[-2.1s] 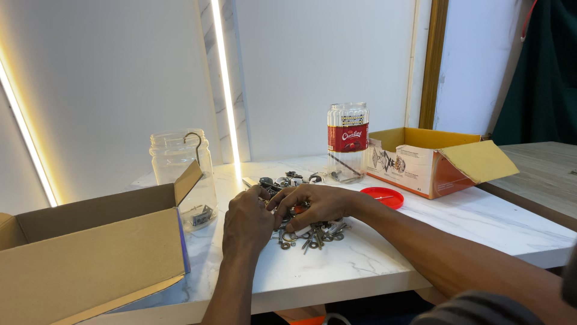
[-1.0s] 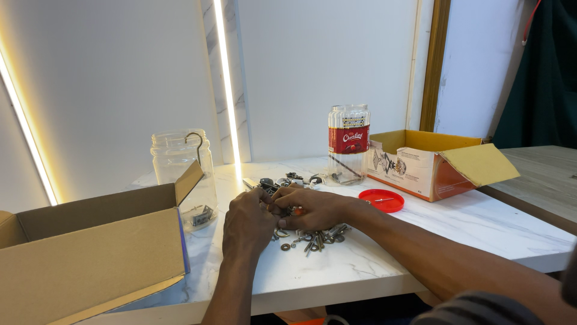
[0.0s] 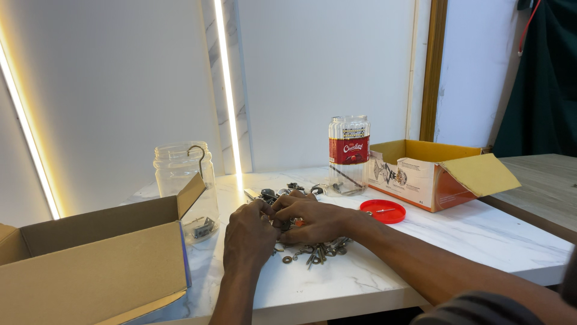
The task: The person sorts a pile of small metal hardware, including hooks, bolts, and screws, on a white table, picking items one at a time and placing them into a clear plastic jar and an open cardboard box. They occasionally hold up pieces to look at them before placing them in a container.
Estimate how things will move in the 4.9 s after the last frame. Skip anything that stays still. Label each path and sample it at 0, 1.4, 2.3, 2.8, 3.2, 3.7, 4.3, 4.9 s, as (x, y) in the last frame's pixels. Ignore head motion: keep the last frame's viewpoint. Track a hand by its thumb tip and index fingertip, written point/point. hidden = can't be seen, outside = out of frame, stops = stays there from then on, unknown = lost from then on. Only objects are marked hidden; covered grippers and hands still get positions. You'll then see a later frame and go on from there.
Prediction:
brass-colored metal hook: hidden hidden hidden (263, 207) (231, 136) (211, 171) (208, 152) (198, 155)
left hand: (270, 222)/(270, 215) (263, 213)/(268, 211) (252, 200)/(257, 196) (252, 192)/(259, 185) (231, 198)/(200, 188) (226, 198)/(198, 193) (233, 204)/(199, 193) (233, 205)/(203, 190)
right hand: (284, 242)/(277, 233) (283, 225)/(278, 219) (275, 210)/(275, 203) (269, 214)/(264, 205) (237, 149)/(236, 144) (225, 177)/(224, 173) (216, 160)/(217, 158) (205, 158)/(205, 155)

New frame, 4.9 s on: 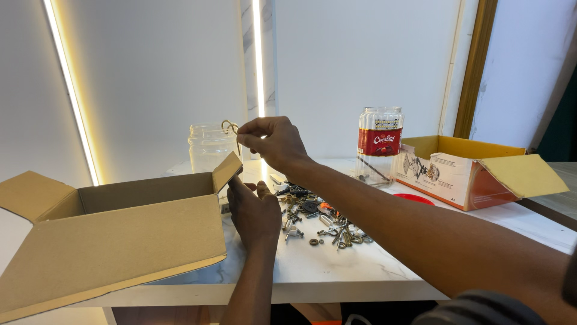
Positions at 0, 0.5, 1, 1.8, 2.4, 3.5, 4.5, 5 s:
gray steel hook: hidden hidden hidden hidden hidden (275, 153) (228, 129) (233, 138)
left hand: (262, 188)/(235, 170) (264, 190)/(242, 171) (275, 195)/(274, 191) (303, 194)/(299, 197) (321, 196)/(314, 198) (269, 171)/(264, 165) (239, 141)/(235, 143) (242, 163)/(228, 166)
right hand: (240, 139)/(239, 136) (243, 150)/(244, 147) (316, 180)/(313, 176) (362, 208)/(347, 197) (329, 183)/(327, 176) (319, 195)/(320, 193) stops

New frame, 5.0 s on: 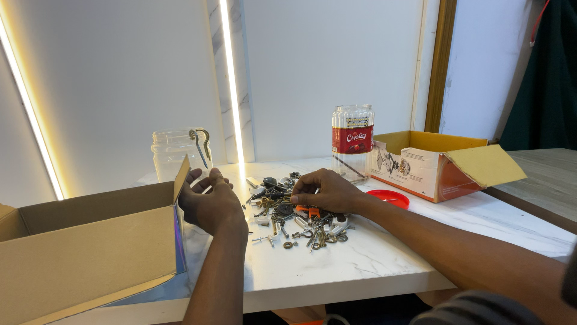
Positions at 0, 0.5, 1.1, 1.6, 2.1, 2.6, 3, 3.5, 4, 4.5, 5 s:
left hand: (214, 172)/(200, 175) (251, 204)/(247, 196) (243, 202)/(242, 196) (261, 205)/(261, 203) (273, 215)/(271, 208) (275, 215)/(271, 205) (287, 215)/(273, 195) (281, 200)/(277, 201) (279, 200)/(273, 208) (273, 205)/(272, 205) (282, 210)/(274, 203)
right hand: (294, 202)/(294, 201) (295, 197)/(289, 196) (290, 225)/(270, 219) (290, 223)/(269, 219) (284, 222)/(276, 213) (285, 222)/(283, 217) (286, 198)/(285, 195) (283, 198)/(280, 194) (281, 203)/(275, 195) (282, 204)/(280, 199) (285, 210)/(284, 204)

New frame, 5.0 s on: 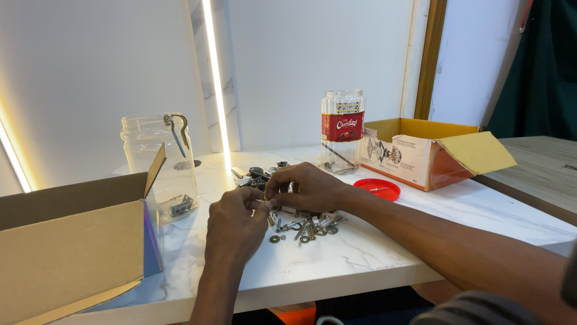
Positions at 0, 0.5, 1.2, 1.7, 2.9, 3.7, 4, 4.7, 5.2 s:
small orange and metal clip: hidden hidden hidden (290, 181) (258, 184) (265, 179) (264, 180) (262, 183) (334, 143)
left hand: (269, 204)/(260, 197) (279, 217)/(274, 209) (253, 212)/(266, 198) (291, 204)/(274, 215) (264, 188)/(258, 188) (264, 185)/(258, 183) (261, 186)/(257, 176) (262, 187)/(256, 171) (265, 197)/(266, 193)
right hand: (272, 205)/(272, 198) (278, 201)/(276, 195) (281, 181)/(275, 179) (276, 168)/(275, 169) (268, 183)/(258, 181) (271, 183)/(264, 178) (274, 177)/(265, 178) (272, 181)/(266, 176) (343, 109)/(341, 113)

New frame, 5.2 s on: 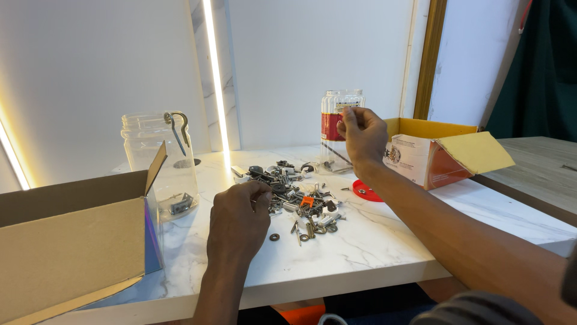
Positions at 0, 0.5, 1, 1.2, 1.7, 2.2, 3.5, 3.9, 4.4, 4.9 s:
small orange and metal clip: (336, 143) (388, 115) hidden hidden hidden hidden hidden hidden hidden hidden
round black rubber grommet: hidden hidden hidden hidden hidden (274, 178) (268, 182) (258, 176) (170, 150) (132, 150)
left hand: (267, 196)/(268, 192) (270, 198)/(272, 195) (270, 201)/(272, 197) (274, 206)/(277, 200) (273, 210)/(276, 201) (265, 200)/(253, 183) (271, 189)/(267, 189) (253, 175)/(251, 180) (178, 161)/(183, 164) (138, 165)/(150, 156)
right hand: (345, 109)/(343, 113) (367, 117)/(396, 117) (360, 107)/(377, 98) (293, 152)/(296, 147) (277, 205)/(269, 189) (277, 189)/(270, 174) (272, 181)/(267, 176) (270, 170)/(263, 167) (269, 176)/(270, 176) (269, 180)/(268, 180)

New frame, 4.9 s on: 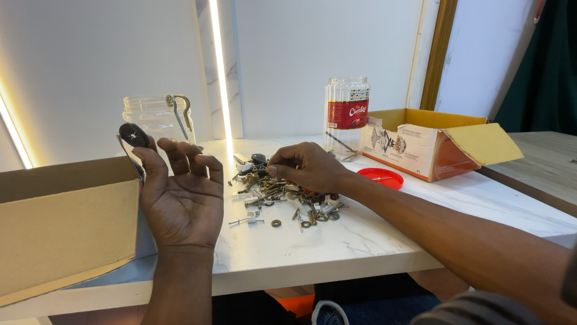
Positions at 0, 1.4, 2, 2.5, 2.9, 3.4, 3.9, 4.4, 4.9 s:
round black rubber grommet: (133, 136) (68, 214) stops
small thin metal hook: hidden hidden hidden hidden (264, 171) (257, 170) (229, 138) (194, 110) (192, 124)
left hand: (138, 150)/(151, 142) (284, 177)/(278, 177) (278, 182)/(261, 176) (268, 175)/(263, 174) (262, 173)/(260, 173) (255, 173)/(253, 174) (227, 157)/(220, 153) (202, 125)/(198, 125) (197, 137)/(195, 139)
right hand: (271, 170)/(270, 171) (277, 192)/(266, 181) (276, 183)/(271, 181) (275, 170)/(269, 170) (274, 170)/(268, 161) (276, 160)/(274, 157) (272, 174)/(276, 174) (273, 178)/(275, 179) (271, 180)/(274, 181)

